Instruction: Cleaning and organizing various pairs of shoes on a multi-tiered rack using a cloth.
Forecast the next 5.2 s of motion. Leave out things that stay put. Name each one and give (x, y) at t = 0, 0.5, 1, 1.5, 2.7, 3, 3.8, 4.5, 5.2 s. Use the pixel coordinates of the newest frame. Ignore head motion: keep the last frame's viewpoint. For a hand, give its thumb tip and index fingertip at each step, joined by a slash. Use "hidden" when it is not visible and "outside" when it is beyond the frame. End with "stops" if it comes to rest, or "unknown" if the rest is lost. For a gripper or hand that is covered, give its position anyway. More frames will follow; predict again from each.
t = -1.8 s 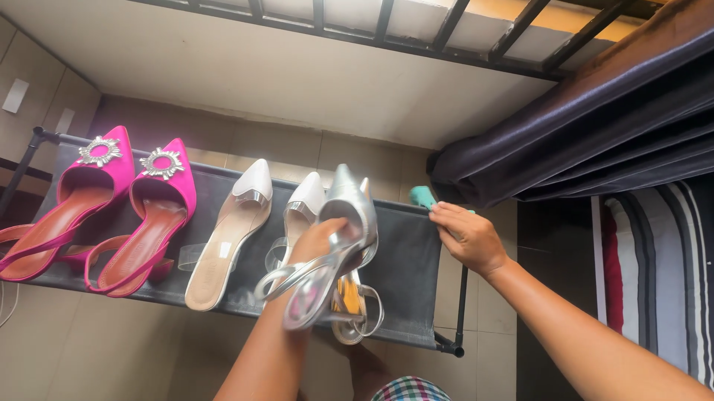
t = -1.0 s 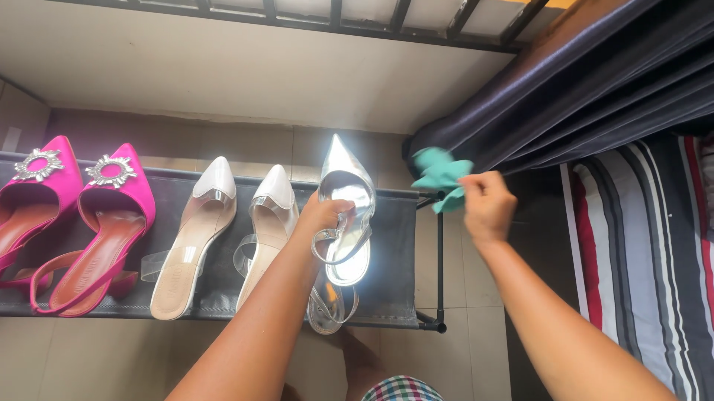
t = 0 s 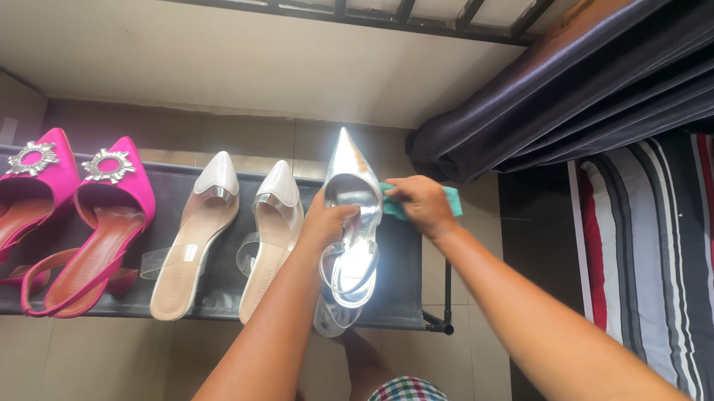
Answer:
silver slingback heel: (354, 217) (357, 221) (361, 216) (359, 198) (427, 267) (415, 260) (376, 260) (373, 257) (372, 255)
silver slingback heel: (332, 316) (332, 316) (332, 316) (332, 316) (332, 316) (332, 316) (317, 247) (320, 252) (320, 246)
teal cloth: (444, 202) (442, 227) (445, 297) (429, 300) outside (437, 392) (421, 366) (411, 356) (468, 305)
left hand: (355, 207)/(350, 185) (358, 210)/(345, 185) (361, 202)/(346, 179) (351, 197)/(357, 185) (428, 293)/(426, 283) (390, 275)/(391, 244) (337, 307)/(339, 286) (368, 366)/(352, 329) (359, 356)/(345, 308)
right hand: (400, 198)/(391, 193) (446, 218)/(456, 216) (446, 301)/(454, 299) (423, 301)/(433, 310) (417, 375)/(409, 350) (415, 343)/(406, 337) (392, 336)/(384, 333) (384, 308)/(383, 320) (485, 264)/(464, 277)

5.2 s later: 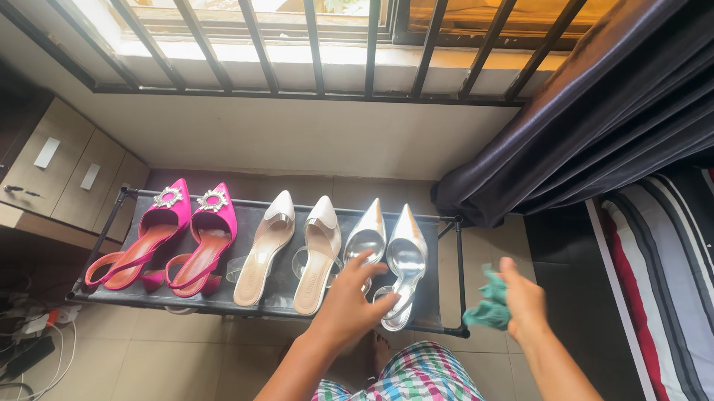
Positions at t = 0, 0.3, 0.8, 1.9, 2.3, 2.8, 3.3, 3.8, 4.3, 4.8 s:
teal cloth: (490, 303) (492, 336) (479, 329) (467, 353) (477, 344) (454, 337) (421, 354) (424, 332) (417, 330) (421, 318)
black multi-tier shoe rack: (279, 262) (279, 262) (242, 245) (232, 246) (226, 243) (242, 261) (210, 234) (216, 234) (210, 241) (210, 242)
left hand: (392, 301)/(383, 273) (290, 230)/(277, 219) (98, 200)/(80, 205) (123, 210)/(114, 214) (120, 204)/(124, 214) (190, 185)/(187, 178) (206, 184)/(223, 182) (207, 189)/(223, 185) (208, 187)/(221, 182) (207, 182)/(220, 177)
right hand: (499, 263)/(486, 281) (495, 285)/(485, 300) (457, 288)/(458, 293) (452, 314)/(454, 317) (459, 317)/(467, 315) (440, 313)/(461, 313) (427, 317)/(438, 326) (437, 315)/(432, 316) (431, 320)/(430, 316) (436, 310)/(434, 308)

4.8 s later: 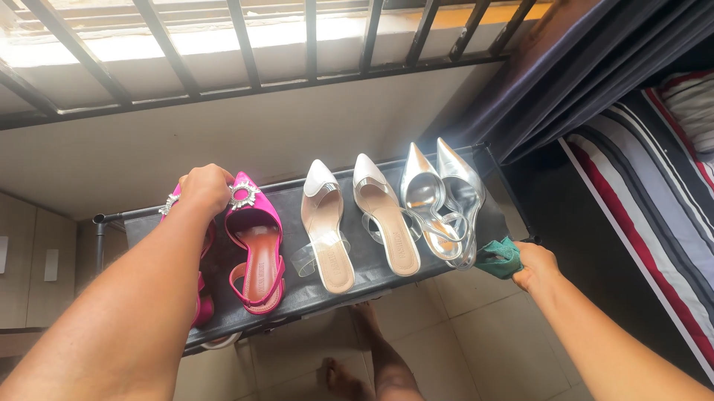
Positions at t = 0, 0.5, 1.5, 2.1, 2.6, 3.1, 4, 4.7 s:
teal cloth: (499, 257) (498, 253) (484, 227) (478, 238) (485, 237) (482, 225) (471, 217) (483, 224)
black multi-tier shoe rack: (307, 243) (307, 235) (305, 211) (310, 213) (318, 209) (313, 194) (307, 188) (312, 192)
left hand: (220, 193)/(232, 183) (216, 178)/(228, 169) (208, 151)/(220, 141) (202, 166)/(212, 155) (204, 155)/(215, 145) (208, 134)/(218, 126) (208, 141)/(216, 132) (214, 142)/(227, 134)
right hand: (511, 245)/(508, 243) (512, 240)/(508, 239) (495, 211)/(491, 212) (486, 224)/(482, 229) (497, 225)/(486, 223) (496, 208)/(504, 213) (484, 197)/(510, 209) (493, 208)/(485, 208)

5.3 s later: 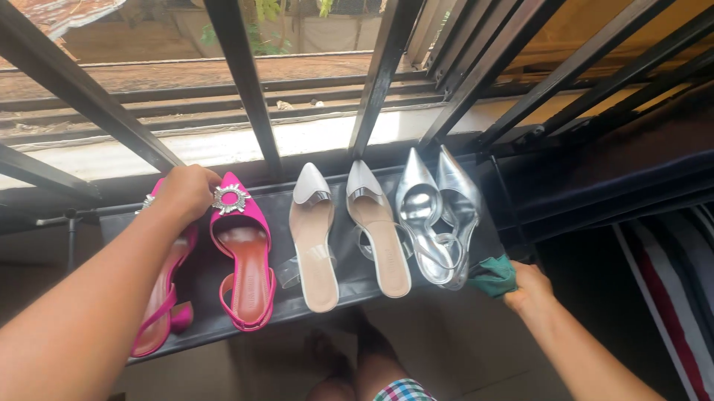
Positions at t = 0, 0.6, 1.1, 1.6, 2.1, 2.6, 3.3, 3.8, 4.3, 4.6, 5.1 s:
silver slingback heel: (460, 212) (460, 212) (455, 187) (460, 201) (461, 199) (454, 198) (478, 177) (483, 148) (404, 140) (292, 87) (132, 81)
silver slingback heel: (423, 215) (423, 215) (420, 186) (412, 194) (408, 200) (401, 203) (426, 183) (408, 142) (297, 151) (177, 101) outside
teal cloth: (493, 276) (488, 256) (468, 254) (497, 255) (495, 258) (486, 253) (513, 242) (501, 249) (405, 324) (454, 247) (424, 259)
black multi-tier shoe rack: (307, 254) (312, 214) stops
white mule with clear strap: (377, 228) (377, 228) (377, 228) (377, 228) (377, 228) (377, 228) (377, 228) (377, 228) (377, 228) (377, 228) (374, 201)
left hand: (211, 195)/(221, 181) (280, 219)/(268, 190) (457, 262)/(452, 223) (469, 261)/(464, 221) (447, 239)/(413, 217) (438, 244)/(415, 226) (497, 229)/(471, 210) (508, 233)/(477, 191) (371, 229)/(366, 182) (195, 223)/(253, 153) (90, 175)/(123, 136)
right hand: (505, 258)/(503, 256) (498, 218)/(499, 220) (459, 217)/(459, 213) (484, 219)/(467, 214) (484, 219)/(471, 220) (476, 212)/(469, 217) (500, 199)/(485, 205) (496, 177)/(469, 185) (411, 202)/(375, 192) (442, 193)/(439, 179) (389, 238)/(406, 200)

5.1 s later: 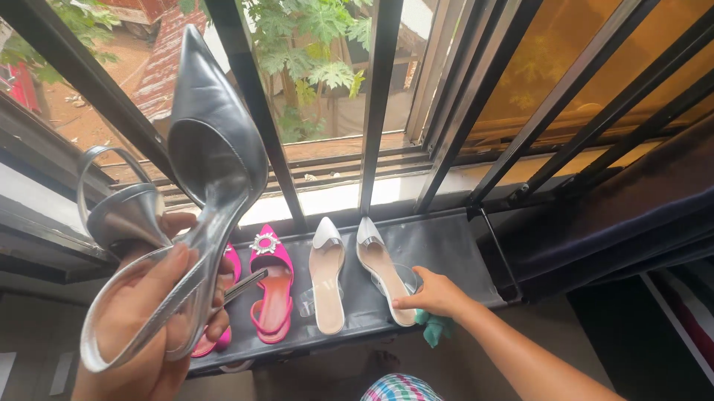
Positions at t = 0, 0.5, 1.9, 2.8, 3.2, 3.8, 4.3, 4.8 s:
silver slingback heel: (206, 195) (238, 183) (241, 191) (253, 173) (250, 176) (255, 181) (268, 192) (273, 195)
silver slingback heel: (125, 217) (169, 204) (175, 209) (187, 197) (181, 195) (183, 202) (202, 213) (212, 215)
teal cloth: (435, 326) (444, 325) (498, 307) (351, 316) (343, 316) (442, 318) (458, 312) (456, 309)
white mule with clear strap: (327, 275) (327, 275) (327, 275) (317, 251) (320, 249) (410, 235) (422, 245) (421, 243)
white mule with clear strap: (383, 271) (402, 255) (470, 233) (457, 242) stops
left hand: (178, 250)/(197, 227) (225, 234)/(233, 213) (228, 237)/(235, 216) (240, 220)/(247, 200) (234, 222)/(242, 203) (238, 230)/(249, 207) (256, 234)/(267, 212) (263, 236)/(270, 216)
right hand: (397, 304)/(417, 270) (420, 301)/(425, 270) (466, 284)/(508, 239) (330, 280)/(336, 275) (321, 284)/(327, 279) (432, 272)/(425, 271) (447, 272)/(439, 276) (442, 271)/(437, 278)

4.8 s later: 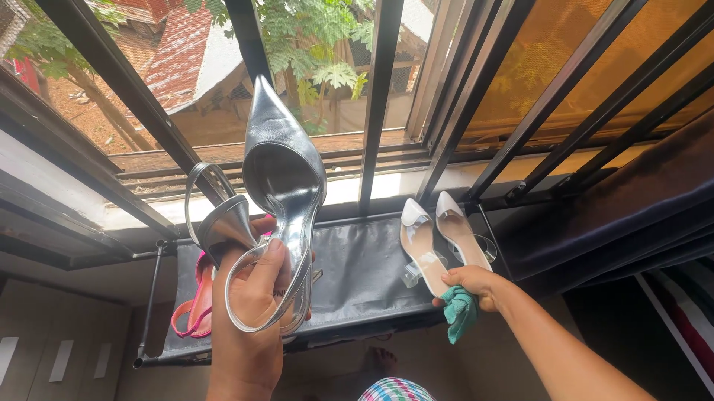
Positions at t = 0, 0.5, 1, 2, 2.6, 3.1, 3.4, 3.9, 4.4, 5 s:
silver slingback heel: (283, 203) (288, 210) (347, 242) (408, 283) (399, 250) (385, 267) (388, 271) stops
silver slingback heel: (225, 223) (231, 226) (286, 259) (362, 262) (354, 244) (343, 259) (344, 273) stops
teal cloth: (459, 312) (464, 314) (468, 392) outside (428, 328) (415, 337) (420, 342) (423, 347) (416, 334) (418, 339)
left hand: (275, 242)/(280, 223) (278, 249)/(283, 229) (343, 292)/(339, 276) (387, 294)/(404, 307) (355, 274)/(361, 275) (352, 291)/(356, 293) (351, 314)/(353, 316) (357, 319)/(348, 316) (356, 313)/(361, 312) (352, 318)/(357, 311)
right hand: (443, 275)/(439, 282) (439, 277)/(442, 282) (435, 307)/(403, 310) (432, 339)/(427, 337) (422, 288)/(411, 280) (404, 304)/(394, 301) (409, 310)/(397, 304) (412, 314)/(401, 307) (397, 292)/(395, 303) (403, 298)/(398, 305)

